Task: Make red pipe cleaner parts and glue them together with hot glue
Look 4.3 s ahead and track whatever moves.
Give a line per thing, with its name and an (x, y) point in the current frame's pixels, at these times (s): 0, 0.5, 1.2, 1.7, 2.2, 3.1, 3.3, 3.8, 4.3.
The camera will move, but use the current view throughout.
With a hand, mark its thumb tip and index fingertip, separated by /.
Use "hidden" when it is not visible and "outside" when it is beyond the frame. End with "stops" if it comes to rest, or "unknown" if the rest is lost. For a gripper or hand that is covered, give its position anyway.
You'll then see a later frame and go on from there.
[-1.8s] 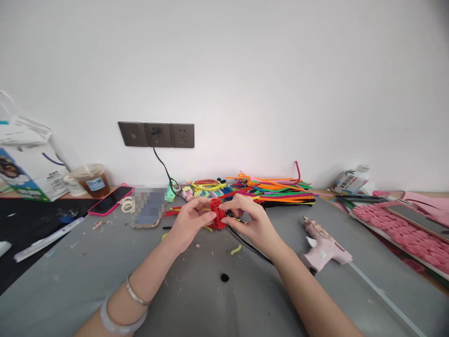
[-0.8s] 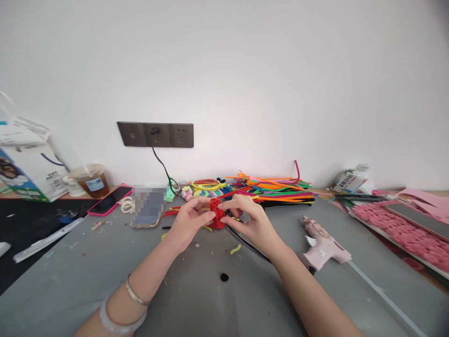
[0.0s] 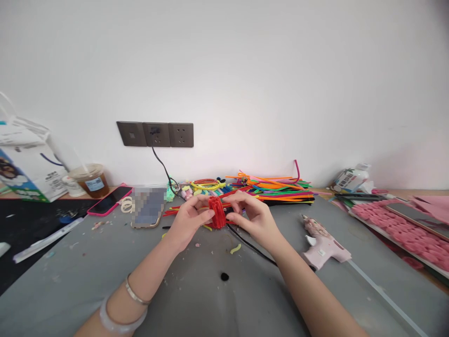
red pipe cleaner bundle: (217, 213) (220, 224) (218, 253) (218, 253) (218, 253) (218, 253) (218, 253) (219, 252) (221, 244)
left hand: (216, 209)/(213, 202) (220, 220)/(219, 202) (225, 228)/(222, 220) (222, 219)/(218, 226) (194, 192)/(189, 199) (206, 211)/(204, 216) (202, 209)/(204, 214) (221, 271)/(209, 252) (212, 250)/(215, 238)
right hand: (228, 211)/(224, 203) (271, 176)/(254, 186) (246, 189)/(227, 200) (237, 194)/(220, 206) (260, 178)/(247, 190) (287, 175)/(284, 184) (285, 175)/(280, 183) (285, 175)/(279, 183) (277, 176)/(270, 184)

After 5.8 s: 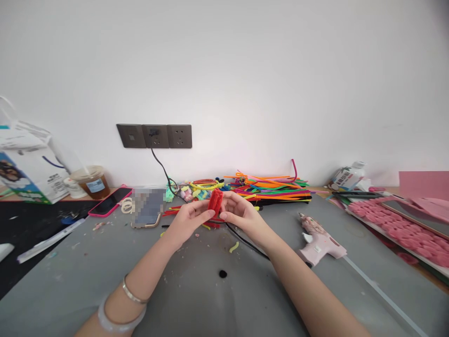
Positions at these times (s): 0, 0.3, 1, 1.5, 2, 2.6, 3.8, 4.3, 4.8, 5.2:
red pipe cleaner bundle: (215, 204) (212, 198) (214, 200) (215, 205) (217, 206) (219, 213) (199, 192) (210, 201) (207, 203) (211, 201)
pink hot glue gun: (321, 241) (321, 241) (321, 241) (321, 241) (319, 239) (329, 240) (282, 197) (269, 201) (266, 203) (268, 206)
left hand: (216, 210)/(220, 202) (210, 202)/(216, 201) (211, 202)/(216, 199) (215, 208)/(220, 208) (214, 207)/(216, 208) (211, 215)/(214, 204) (191, 192)/(189, 187) (203, 201)/(200, 198) (203, 200)/(202, 196) (211, 208)/(207, 195)
right hand: (219, 214)/(218, 199) (232, 195)/(233, 200) (228, 197)/(222, 199) (225, 202)/(221, 200) (304, 241)/(299, 240) (309, 252)/(310, 249) (275, 213)/(267, 218) (266, 218)/(262, 219) (264, 219)/(262, 221) (264, 220)/(262, 225)

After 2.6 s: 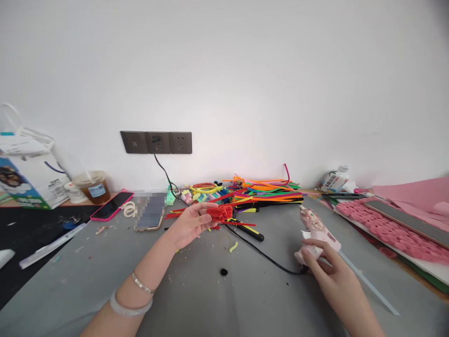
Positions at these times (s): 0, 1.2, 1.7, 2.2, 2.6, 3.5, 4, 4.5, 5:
red pipe cleaner bundle: (220, 213) (200, 194) (211, 204) (208, 205) (212, 203) (211, 212) (212, 211) (214, 207) (213, 206)
pink hot glue gun: (318, 236) (275, 198) (264, 202) (262, 203) (264, 206) (247, 218) (248, 218) (251, 216) (255, 214)
left hand: (213, 215)/(215, 206) (193, 195)/(191, 190) (204, 203)/(201, 200) (204, 202)/(203, 199) (212, 210)/(207, 198) (216, 217)/(215, 208) (217, 217)/(214, 209) (213, 212)/(209, 205) (210, 210)/(205, 203)
right hand: (302, 248)/(302, 246) (270, 213)/(263, 218) (262, 217)/(258, 219) (261, 218)/(259, 221) (260, 220)/(259, 224) (247, 229)/(242, 235) (245, 229)/(241, 235) (246, 226)/(245, 234) (249, 222)/(254, 235)

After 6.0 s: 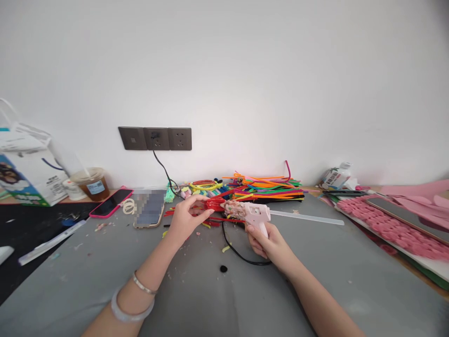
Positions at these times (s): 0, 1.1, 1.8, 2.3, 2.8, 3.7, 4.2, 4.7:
red pipe cleaner bundle: (214, 205) (213, 209) (213, 203) (213, 202) (220, 209) (221, 213) (217, 206) (211, 201)
pink hot glue gun: (253, 214) (254, 217) (257, 214) (312, 222) (296, 233) (263, 231) (326, 237) (307, 233)
right hand: (246, 224)/(254, 236) (248, 227)/(243, 233) (250, 222)/(257, 234) (305, 219)/(298, 233) (283, 235)/(273, 239) (253, 239)/(247, 244) (306, 230)/(301, 241) (291, 233)/(295, 241)

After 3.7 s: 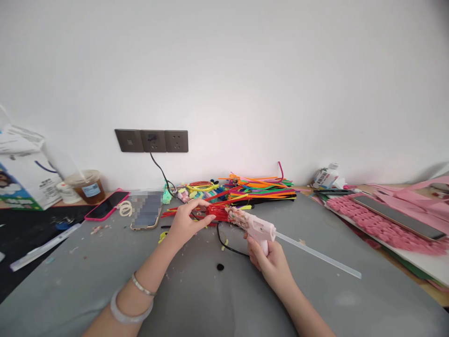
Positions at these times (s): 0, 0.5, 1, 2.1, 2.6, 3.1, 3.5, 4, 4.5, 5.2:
red pipe cleaner bundle: (217, 213) (214, 206) (208, 202) (206, 196) (177, 180) (183, 183) (184, 182) (186, 185) (191, 187) (193, 189)
pink hot glue gun: (257, 228) (314, 232) (298, 229) stops
long bent yellow pipe cleaner piece: hidden hidden hidden (196, 221) (196, 221) (196, 221) (196, 221) (196, 221) (196, 221) (198, 233)
left hand: (213, 215)/(210, 208) (208, 210)/(205, 204) (204, 204)/(199, 200) (200, 197)/(197, 195) (171, 183)/(168, 184) (177, 185)/(175, 185) (179, 185)/(176, 185) (182, 186)/(179, 186) (186, 189)/(183, 187) (187, 190)/(184, 188)
right hand: (248, 237)/(243, 243) (298, 227)/(293, 238) (284, 231)/(288, 239) (205, 205)/(205, 208) (236, 194)/(242, 202) (244, 192)/(255, 204) (243, 200)/(241, 205) (249, 190)/(248, 191) (212, 222)/(212, 224) (209, 223)/(212, 227)

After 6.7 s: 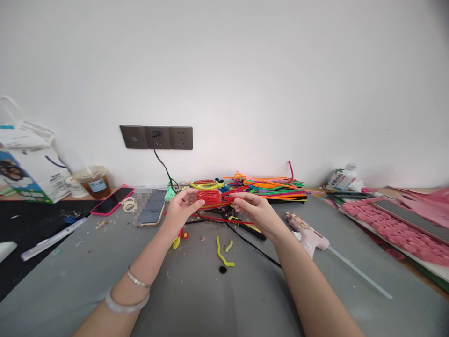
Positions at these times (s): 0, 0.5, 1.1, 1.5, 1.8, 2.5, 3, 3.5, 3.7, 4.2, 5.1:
red pipe cleaner bundle: (209, 198) (210, 199) (211, 201) (212, 207) (211, 207) (213, 208) (213, 209) (213, 208) (213, 208) (213, 208) (216, 203)
small red pipe cleaner piece: (231, 198) (235, 196) (239, 192) (238, 195) (229, 198) (220, 206) (220, 207) (219, 206) (217, 206) (217, 206) (223, 201)
left hand: (205, 200)/(199, 194) (205, 202)/(200, 195) (207, 203)/(202, 196) (207, 203)/(207, 196) (207, 203)/(206, 197) (211, 206)/(207, 200) (212, 207)/(208, 201) (211, 206)/(207, 200) (211, 206)/(207, 199) (211, 206)/(208, 198) (212, 208)/(210, 196)
right hand: (234, 200)/(230, 196) (235, 200)/(238, 199) (237, 196)/(244, 201) (236, 198)/(241, 198) (227, 203)/(233, 206) (219, 207)/(225, 211) (222, 208)/(223, 209) (224, 208)/(218, 207) (224, 207)/(215, 205) (223, 207)/(213, 206) (223, 205)/(224, 195)

